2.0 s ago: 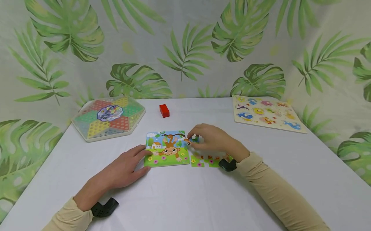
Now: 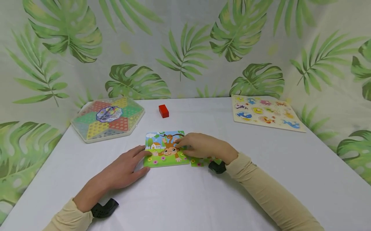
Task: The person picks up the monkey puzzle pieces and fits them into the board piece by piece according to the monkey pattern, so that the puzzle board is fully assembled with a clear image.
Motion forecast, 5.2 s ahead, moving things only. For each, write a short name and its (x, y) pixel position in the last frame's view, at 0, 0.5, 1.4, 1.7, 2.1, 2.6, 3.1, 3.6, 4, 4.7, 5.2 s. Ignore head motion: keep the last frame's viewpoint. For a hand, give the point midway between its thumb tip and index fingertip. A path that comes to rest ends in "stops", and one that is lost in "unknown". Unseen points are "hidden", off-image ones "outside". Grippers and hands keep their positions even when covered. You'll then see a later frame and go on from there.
green corner jigsaw piece with yellow and pink flowers: (197, 162) (197, 162) (196, 162) (196, 162) (196, 162) (191, 158) (185, 151) (172, 146) (169, 150) (154, 157) (152, 157)
right hand: (182, 150) (195, 152) (198, 162) (197, 162) (198, 162) (194, 157) (187, 150) (175, 145) (172, 149) (162, 157) (157, 162)

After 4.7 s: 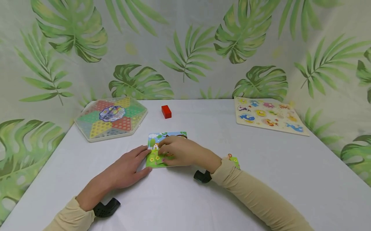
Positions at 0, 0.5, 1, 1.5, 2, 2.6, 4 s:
right hand: (165, 158) (159, 163) (158, 164) (158, 163) (163, 164) (181, 155) (212, 162)

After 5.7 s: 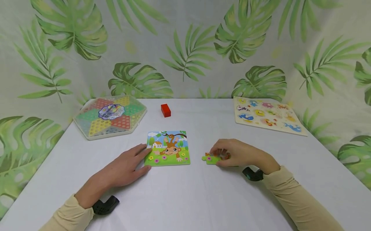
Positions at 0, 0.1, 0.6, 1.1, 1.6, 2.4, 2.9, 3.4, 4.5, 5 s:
green edge jigsaw piece with pink flower: (212, 159) (212, 159) (211, 157) (210, 154) (204, 147) (184, 146) (174, 152) (169, 158) stops
right hand: (216, 159) (216, 159) (216, 157) (214, 154) (207, 148) (189, 147) (179, 153) (175, 159) (173, 160) (177, 159)

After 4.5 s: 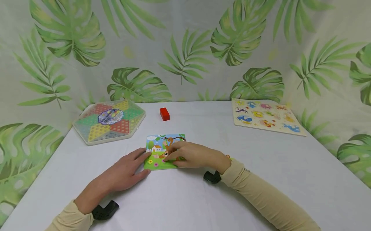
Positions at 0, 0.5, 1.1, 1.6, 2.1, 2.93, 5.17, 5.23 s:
right hand: (172, 163) (176, 161) (184, 150) (201, 151) (214, 153) (223, 160) stops

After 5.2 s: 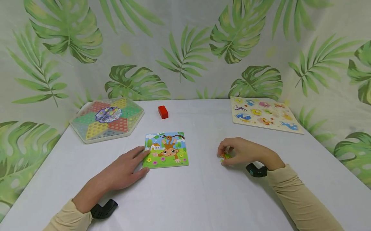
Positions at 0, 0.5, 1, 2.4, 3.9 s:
green corner jigsaw piece with monkey paw: (227, 157) (226, 158) (226, 158) (202, 143) hidden
right hand: (223, 159) (225, 158) (224, 159) (200, 144) unknown

